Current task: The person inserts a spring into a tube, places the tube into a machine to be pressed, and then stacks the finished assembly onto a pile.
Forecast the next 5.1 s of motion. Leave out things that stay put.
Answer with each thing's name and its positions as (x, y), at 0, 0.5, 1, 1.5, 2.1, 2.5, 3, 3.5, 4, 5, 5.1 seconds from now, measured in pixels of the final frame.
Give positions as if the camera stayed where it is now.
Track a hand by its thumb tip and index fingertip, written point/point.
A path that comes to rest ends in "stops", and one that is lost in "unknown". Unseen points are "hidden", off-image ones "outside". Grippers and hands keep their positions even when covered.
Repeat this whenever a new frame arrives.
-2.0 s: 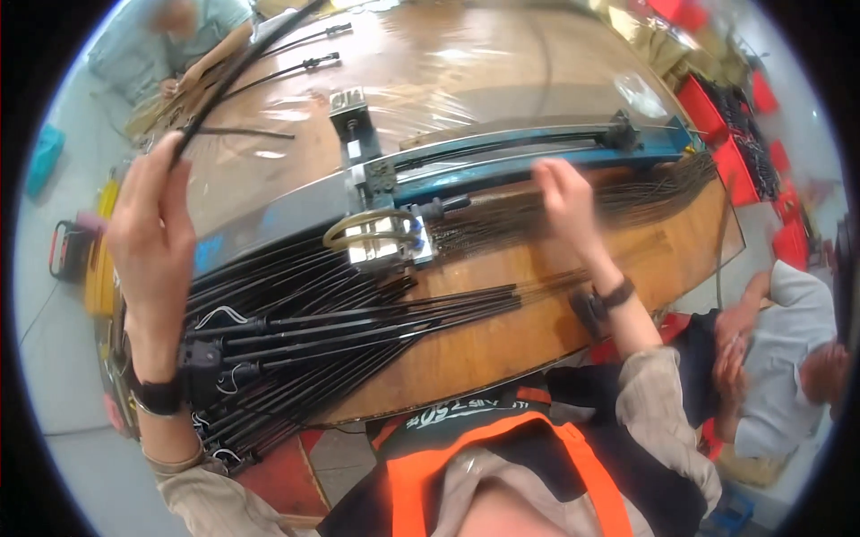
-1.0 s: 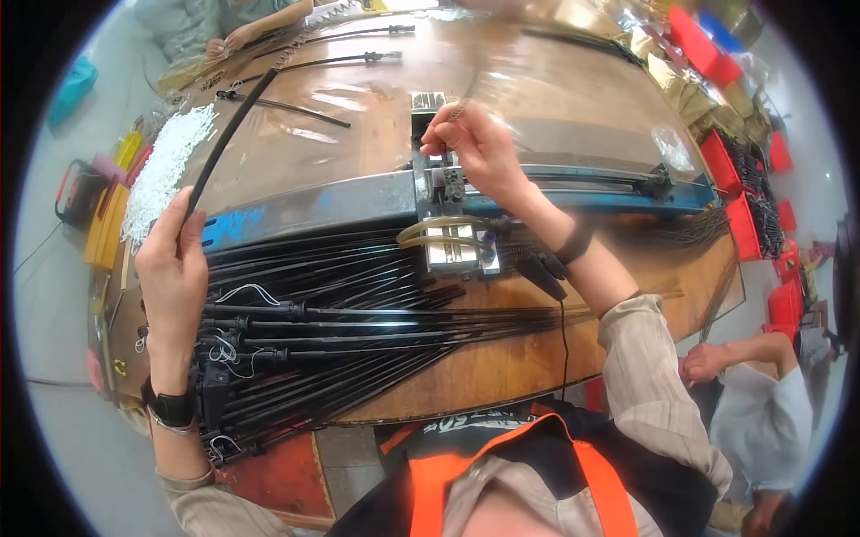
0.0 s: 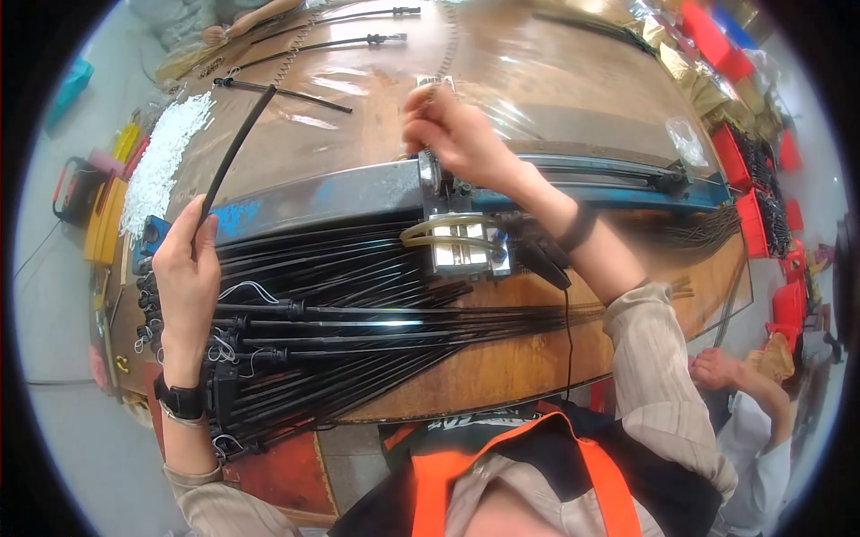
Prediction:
black tube with end fitting: (199, 222) (232, 215) (278, 192) (223, 203) (297, 179) (294, 180) (320, 177) (326, 182) (277, 142) (333, 121) (333, 121)
black tube with end fitting: (387, 349) (387, 349) (387, 349) (387, 349) (387, 349) (387, 349) (387, 349) (387, 349) (396, 338) (216, 114) (213, 119)
long thin coil spring: (437, 27) (483, 147) (541, 158) (505, 167) (563, 159) (560, 152) (519, 157) hidden hidden hidden hidden
long thin coil spring: hidden hidden hidden hidden hidden hidden hidden hidden (628, 304) (532, 59) (537, 59)
left hand: (208, 218)/(201, 195) (258, 211)/(263, 190) (329, 184)/(330, 170) (290, 193)/(296, 178) (389, 170)/(381, 167) (402, 163)/(395, 161) (387, 162)/(378, 165) (390, 165)/(379, 171) (325, 153)/(324, 146) (256, 139)/(269, 96) (233, 138)/(243, 96)
right hand: (409, 130)/(407, 119) (602, 157)/(597, 152) (625, 163)/(625, 160) (595, 162)/(595, 161) (636, 167)/(636, 164) (634, 163)/(634, 160) (587, 212)/(587, 196) (532, 238)/(528, 219) (525, 328)/(522, 315) (560, 176)/(551, 169) (527, 158)/(518, 152)

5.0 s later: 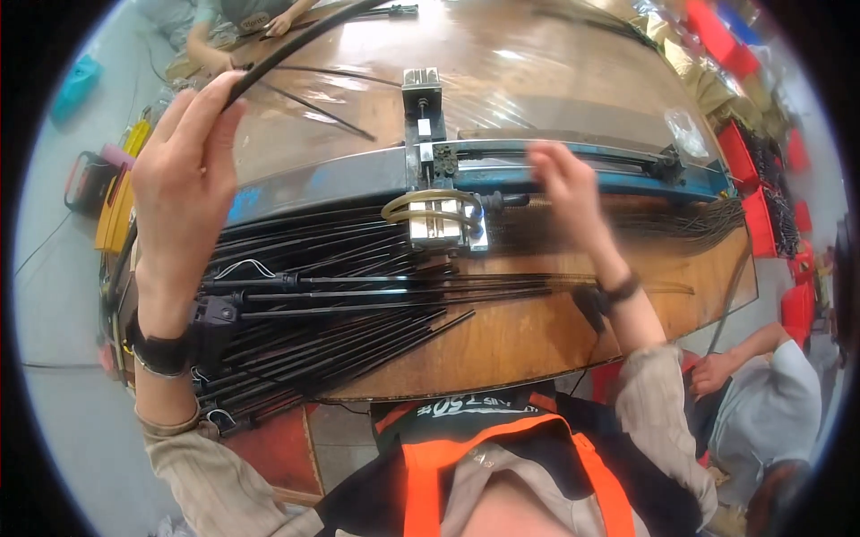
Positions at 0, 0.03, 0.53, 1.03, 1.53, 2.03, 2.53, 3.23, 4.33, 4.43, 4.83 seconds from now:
black tube with end fitting: (222, 105) (219, 109) (214, 194) (215, 209) (302, 168) (302, 167) (312, 166) (277, 135) (308, 80) stops
black tube with end fitting: (383, 306) (383, 306) (383, 306) (383, 306) hidden hidden hidden (396, 307) (180, 170) (188, 189) (210, 188)
long thin coil spring: (517, 47) (521, 46) (434, 6) (466, 100) (567, 147) (555, 140) hidden hidden hidden hidden hidden
long thin coil spring: hidden hidden hidden hidden hidden hidden hidden (609, 282) (479, 31) (469, 21) (417, 38)
left hand: (247, 120)/(257, 85) (229, 121)/(237, 86) (214, 194)/(213, 170) (231, 198)/(234, 178) (382, 158)/(371, 158) (385, 153)/(374, 152) (375, 150)/(365, 155) (311, 137)/(311, 130) (179, 173)/(179, 144) (184, 195)/(184, 169) (212, 188)/(213, 164)
right hand: (548, 160)/(541, 153) (513, 142)/(507, 137) (401, 123)/(400, 119) (568, 137)/(559, 135) (633, 155)/(634, 155) (623, 157)/(622, 147) (553, 209)/(550, 194) (521, 291)/(519, 284) (420, 112)/(418, 107) (417, 118)/(416, 109) (392, 145)/(394, 138)

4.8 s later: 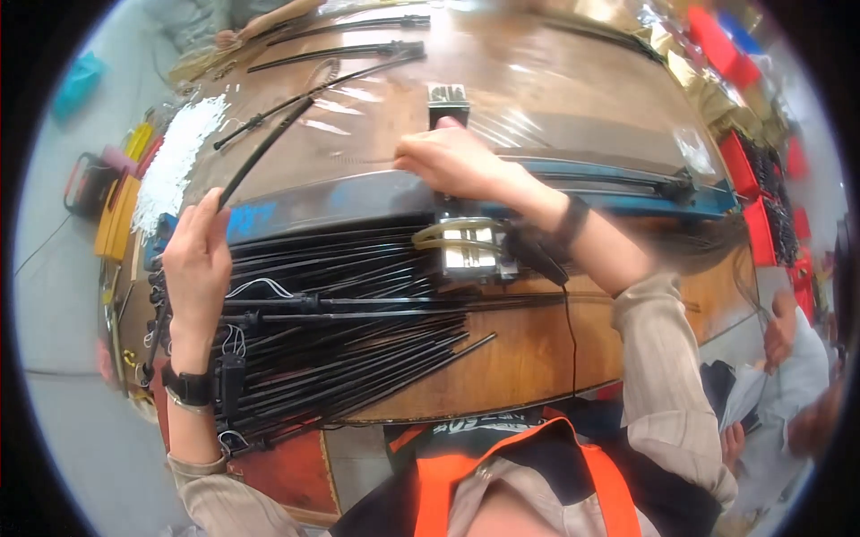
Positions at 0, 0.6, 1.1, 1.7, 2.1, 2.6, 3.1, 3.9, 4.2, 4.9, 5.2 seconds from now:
black tube with end fitting: (215, 211) (314, 175) (317, 187) (311, 189) (289, 154) (314, 100) stops
black tube with end fitting: (396, 313) (396, 313) (396, 313) (396, 313) (396, 313) (383, 312) (193, 144) (208, 209) (212, 210) (320, 167) (316, 185)
long thin coil spring: (430, 54) (567, 164) (557, 164) hidden hidden hidden hidden hidden hidden hidden hidden
long thin coil spring: hidden hidden hidden hidden (638, 295) (630, 292) (584, 76) (453, 27) (416, 32) (581, 161) (569, 163)
left hand: (218, 212)/(218, 186) (386, 172)/(384, 168) (394, 177)/(383, 179) (388, 174)/(374, 180) (359, 151)/(352, 152) (454, 313)/(464, 295) (197, 157)/(206, 113) (212, 218)/(214, 182) (217, 217)/(218, 180) (385, 165)/(393, 154) (393, 177)/(389, 172)
right hand: (404, 165)/(406, 158) (638, 171)/(639, 169) (620, 184)/(617, 165) (540, 234)/(534, 218) (546, 258)/(551, 245) (559, 293)/(559, 284) (502, 146)/(489, 136) (422, 136)/(411, 129) (399, 155)/(389, 155) (644, 171)/(644, 169) (638, 170)/(638, 168)

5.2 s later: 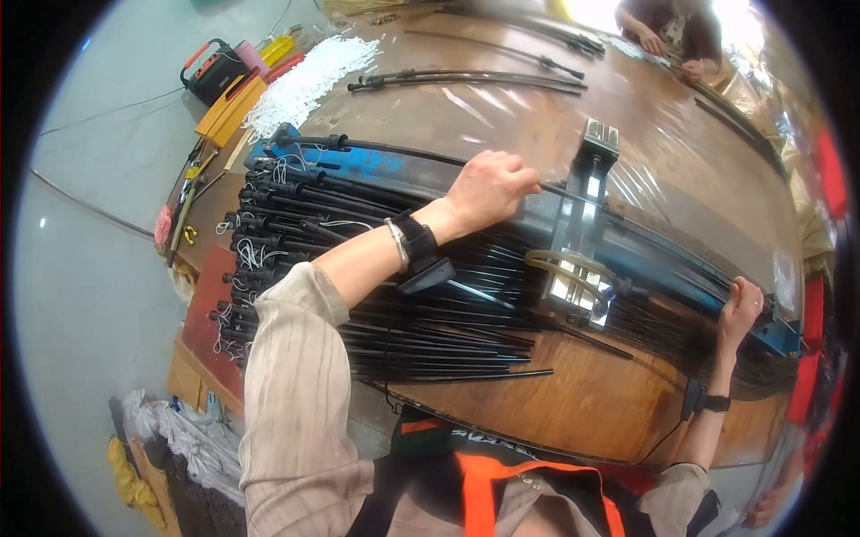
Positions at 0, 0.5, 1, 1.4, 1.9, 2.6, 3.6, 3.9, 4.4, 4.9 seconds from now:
black tube with end fitting: (454, 161) (452, 162) (465, 173) (419, 97) (433, 109) stops
black tube with end fitting: (477, 293) (477, 293) (477, 293) (481, 290) (546, 244) (341, 135) (454, 161) (455, 161) (461, 166) (464, 172)
long thin coil spring: (679, 248) (651, 233) hidden hidden hidden hidden hidden hidden hidden hidden
long thin coil spring: (688, 391) (688, 391) (688, 391) (681, 380) (715, 342) (645, 82) (686, 252) (683, 251) (674, 240) hidden
left hand: (534, 190)/(531, 183) (532, 181)/(520, 185) (529, 189)/(516, 191) (474, 128)/(478, 116) (535, 256)/(549, 255) (348, 143)/(367, 112) (533, 187)/(534, 184) (536, 190)/(532, 186) (531, 184)/(525, 183) (522, 183)/(516, 183)
right hand: (736, 284)/(736, 283) (671, 308)/(676, 292) (630, 301)/(636, 285) (608, 347)/(614, 345) (696, 338)/(701, 332) (572, 179)/(574, 168) (742, 289)/(743, 287) (741, 285)/(742, 286) (680, 303)/(686, 286) (620, 299)/(628, 282)

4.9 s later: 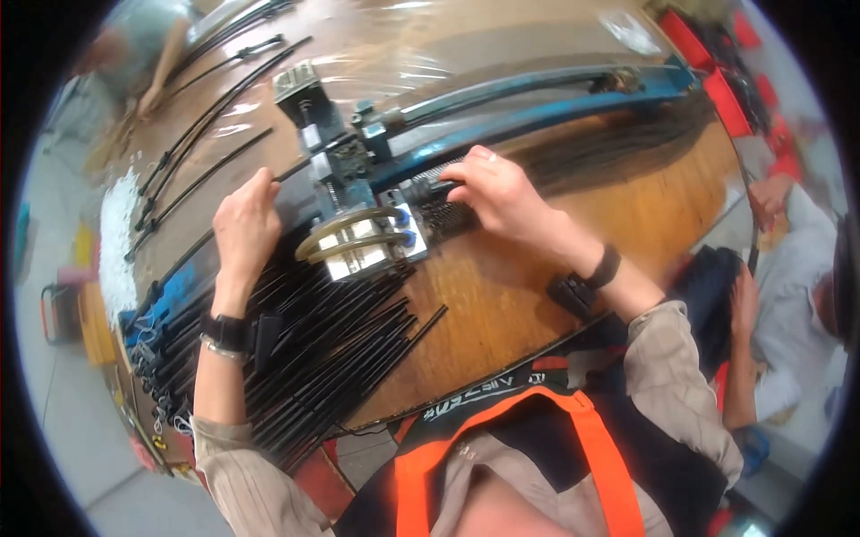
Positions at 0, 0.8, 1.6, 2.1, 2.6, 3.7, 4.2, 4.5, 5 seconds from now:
black tube with end fitting: hidden (302, 363) (336, 348) (339, 328) (361, 155) (241, 229) (245, 289) (265, 337) (299, 351)
long thin coil spring: hidden (543, 182) (561, 206) (582, 205) (641, 135) (626, 111) (612, 166) (637, 193) (607, 212)
left hand: (272, 185)/(266, 191) (334, 333)/(324, 334) (388, 318)/(385, 312) (421, 286)/(415, 284) (431, 123)/(468, 88) (335, 187)/(355, 143) (320, 263)/(331, 225) (346, 292)/(347, 265) (367, 316)/(363, 299)
right hand: (450, 187)/(440, 167) (463, 223)/(457, 220) (457, 273)/(441, 261) (486, 254)/(452, 236) (582, 138)/(583, 115) (549, 135)/(557, 120) (471, 204)/(474, 188) (478, 227)/(487, 217) (486, 258)/(490, 251)

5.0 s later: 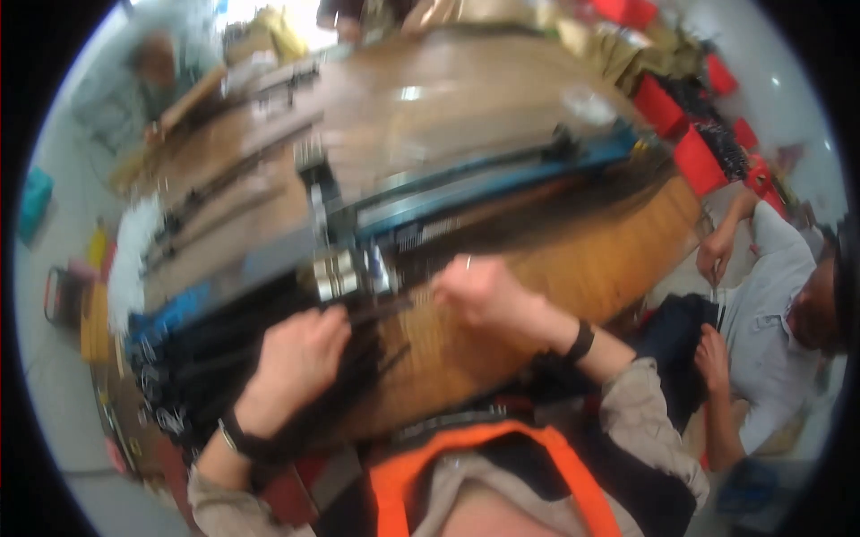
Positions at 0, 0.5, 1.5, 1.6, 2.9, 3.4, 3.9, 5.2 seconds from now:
black tube with end fitting: (289, 349) (306, 364) (311, 363) (315, 359) (221, 304) (149, 298) (161, 303) (245, 251)
long thin coil spring: (537, 255) (527, 261) (507, 258) (516, 259) (458, 219) (314, 68) (279, 99) (414, 177)
left hand: (345, 331)/(344, 318) (361, 353)/(361, 337) (354, 349)/(361, 327) (356, 349)/(363, 326) (242, 294)/(244, 276) (152, 299)/(146, 285) (164, 302)/(160, 292) (296, 226)/(288, 233)
right hand: (441, 296)/(443, 290) (441, 321)/(445, 313) (455, 300)/(453, 285) (451, 304)/(448, 287) (457, 228)/(456, 215) (308, 206)/(307, 197) (338, 190)/(336, 188) (480, 206)/(468, 190)

